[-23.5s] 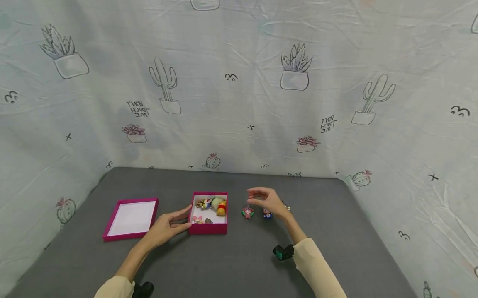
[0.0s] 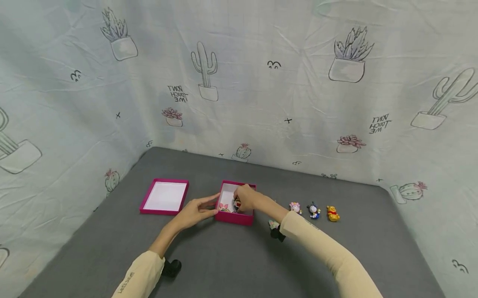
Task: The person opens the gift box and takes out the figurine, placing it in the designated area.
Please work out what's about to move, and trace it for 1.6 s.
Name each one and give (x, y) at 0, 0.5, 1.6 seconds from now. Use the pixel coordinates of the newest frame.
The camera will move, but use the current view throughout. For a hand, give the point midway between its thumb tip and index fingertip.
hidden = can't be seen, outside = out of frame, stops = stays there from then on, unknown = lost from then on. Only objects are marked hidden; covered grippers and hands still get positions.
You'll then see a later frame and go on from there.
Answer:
multicolored yellow-eared figurine: (237, 203) (239, 197) (285, 287)
right hand: (232, 208) (234, 199) (279, 284)

